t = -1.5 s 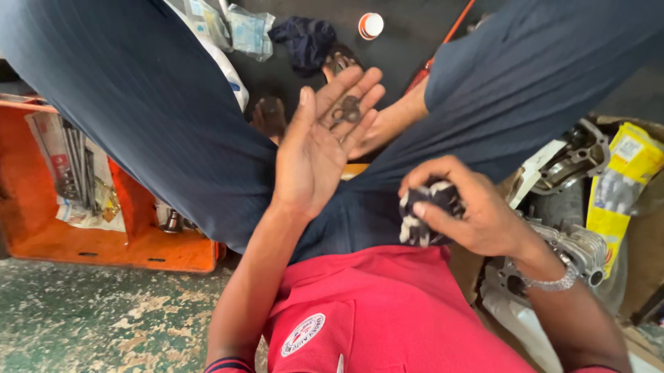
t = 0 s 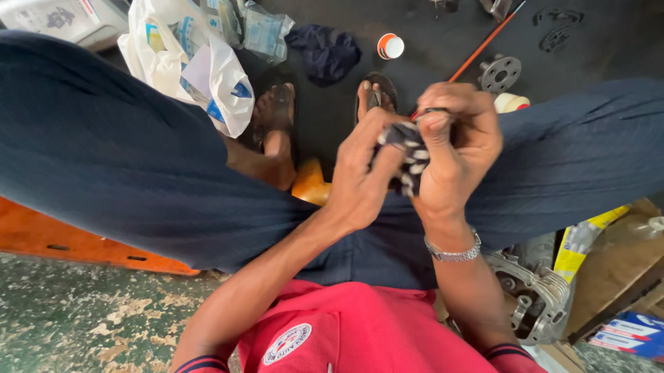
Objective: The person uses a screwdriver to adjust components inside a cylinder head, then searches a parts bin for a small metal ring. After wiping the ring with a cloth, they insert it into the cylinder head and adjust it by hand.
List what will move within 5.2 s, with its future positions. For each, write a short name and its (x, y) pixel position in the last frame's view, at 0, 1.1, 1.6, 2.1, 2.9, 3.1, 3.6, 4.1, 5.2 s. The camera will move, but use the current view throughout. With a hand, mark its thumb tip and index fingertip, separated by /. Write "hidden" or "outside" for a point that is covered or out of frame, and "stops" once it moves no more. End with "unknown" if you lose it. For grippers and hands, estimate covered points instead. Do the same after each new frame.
navy and white striped cloth: (405, 157) (390, 20) (374, 88) (552, 165) (400, 55) outside (374, 18) (365, 6) outside
left hand: (401, 146)/(407, 135) (364, 68)/(383, 41) (380, 90)/(371, 62) unknown
right hand: (427, 114)/(439, 112) (383, 151)/(384, 138) (420, 118)/(429, 100) outside (492, 35)/outside (435, 26)/outside (384, 55)/outside (398, 20)/outside (403, 33)/(413, 3)

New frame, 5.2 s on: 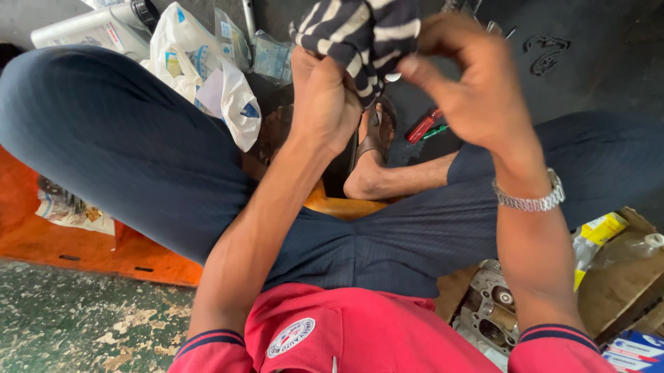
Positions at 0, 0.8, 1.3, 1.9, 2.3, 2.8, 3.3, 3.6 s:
navy and white striped cloth: (361, 39) (336, 37) (339, 70) (352, 80) (354, 82) (365, 86) stops
bunch of small dark metal washers: hidden (369, 9) (378, 38) (391, 54) (391, 51) (403, 62) stops
left hand: (354, 38)/(364, 25) (310, 39)/(352, 17) (324, 54)/(366, 42) (327, 57)/(384, 45) (322, 56)/(381, 43) (350, 62)/(401, 57) (335, 64)/(399, 59) (341, 66)/(399, 58)
right hand: (403, 68)/(411, 43) (336, 117)/(340, 104) (383, 65)/(388, 51) (400, 36)/(413, 36) (438, 36)/(446, 34) (433, 35)/(460, 36) unknown

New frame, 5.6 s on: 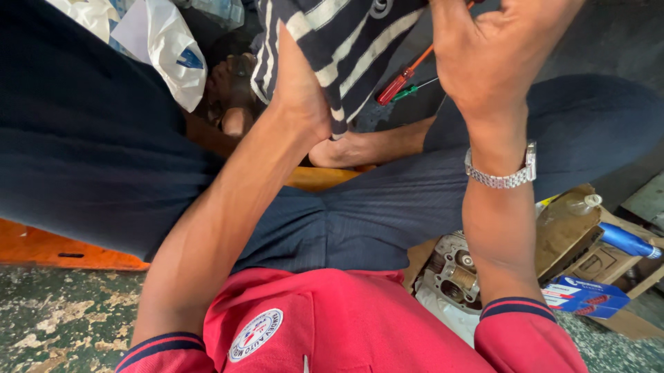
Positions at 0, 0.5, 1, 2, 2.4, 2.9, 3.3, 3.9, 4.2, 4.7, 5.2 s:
navy and white striped cloth: (342, 47) (355, 48) (358, 52) outside outside outside outside outside outside outside outside
bunch of small dark metal washers: (381, 6) (383, 14) (382, 9) outside outside hidden hidden hidden hidden hidden outside
left hand: (320, 2)/(389, 8) outside outside outside outside outside outside outside outside outside outside

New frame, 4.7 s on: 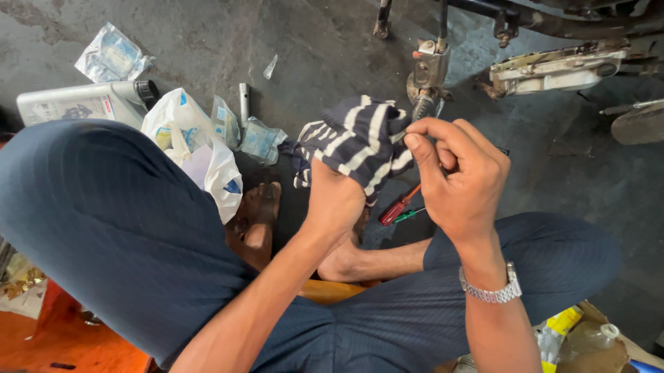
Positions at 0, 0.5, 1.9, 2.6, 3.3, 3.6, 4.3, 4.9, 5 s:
small dark metal ring: hidden hidden (404, 133) (390, 135) (377, 149) hidden hidden hidden hidden
left hand: (383, 149)/(385, 136) (367, 132)/(375, 125) (377, 144)/(381, 135) (354, 132)/(368, 113) (324, 118)/(367, 93) (342, 132)/(375, 116) (371, 141)/(376, 124) (383, 146)/(391, 125) (389, 158)/(390, 127)
right hand: (406, 135)/(415, 127) (458, 131)/(450, 135) (414, 135)/(420, 129) (393, 140)/(401, 123) (411, 150)/(409, 138) (383, 152)/(387, 141) (381, 160)/(394, 151) (406, 144)/(410, 138) (444, 134)/(442, 132)

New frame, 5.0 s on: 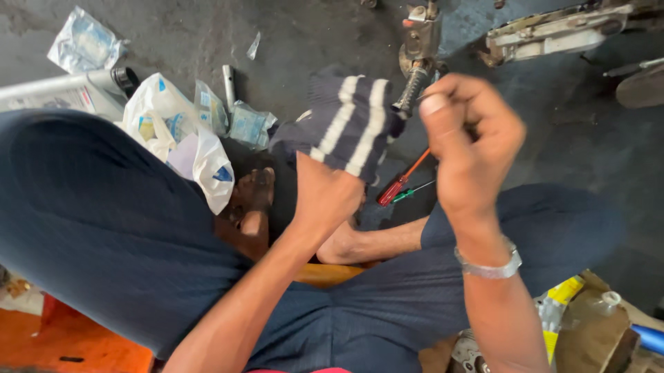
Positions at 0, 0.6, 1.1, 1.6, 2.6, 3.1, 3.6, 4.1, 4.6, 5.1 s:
navy and white striped cloth: (344, 124) (325, 145) (335, 305) (360, 347) stops
bunch of small dark metal washers: hidden hidden hidden hidden (431, 262) (438, 276) (429, 268) (422, 267) hidden hidden
small dark metal ring: hidden hidden hidden hidden hidden (437, 299) (427, 294) (417, 289) (474, 299) (489, 331)
left hand: (379, 132)/(378, 98) (342, 125)/(360, 146) (293, 243)/(317, 253) (263, 301)/(263, 291) (412, 183)/(487, 205) (356, 188)/(493, 159) (354, 187)/(477, 158) (375, 194)/(475, 183) (422, 213)/(449, 221) (481, 317)/(480, 304)
right hand: (436, 103)/(434, 100) (431, 125)/(408, 157) (458, 351)/(447, 340) (491, 347)/(474, 359) (558, 332)/(524, 261) (463, 292)/(471, 283) (430, 301)/(440, 283) (424, 299)/(433, 279) (475, 297)/(474, 281) (491, 340)/(514, 319)

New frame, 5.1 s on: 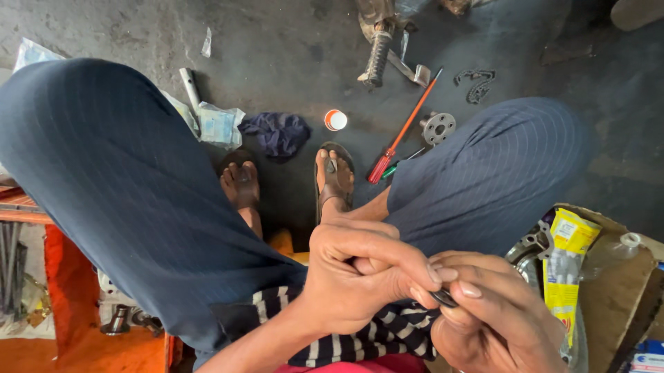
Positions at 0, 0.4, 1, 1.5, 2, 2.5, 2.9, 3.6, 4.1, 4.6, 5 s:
small dark metal ring: (442, 296) (435, 300) (330, 252) (288, 232) (289, 212) (278, 226) (261, 229) (239, 250) (345, 335) hidden hidden
aluminium cylinder head cover with rocker arms: (529, 254) (529, 254) (529, 254) (529, 254) (506, 242) (638, 269) (481, 302) (345, 347) (343, 360) (343, 335) (342, 322)
left hand: (431, 283)/(432, 269) (424, 286)/(426, 273) (373, 255)/(373, 250) (286, 230)/(288, 219) (286, 221)/(286, 211) (277, 224)/(282, 224) (249, 239)/(251, 230) (236, 251)/(232, 243) (333, 328)/(334, 331) (324, 361)/(334, 333) (329, 350)/(322, 347)
right hand: (446, 305)/(467, 280) (435, 308)/(457, 289) (406, 250)/(413, 243) (612, 269)/(597, 243) (531, 241)/(530, 223) outside/(659, 226) (488, 272)/(431, 240) (284, 352)/(274, 349) (356, 336)/(366, 329) (396, 352)/(401, 343) (386, 356)/(386, 344)

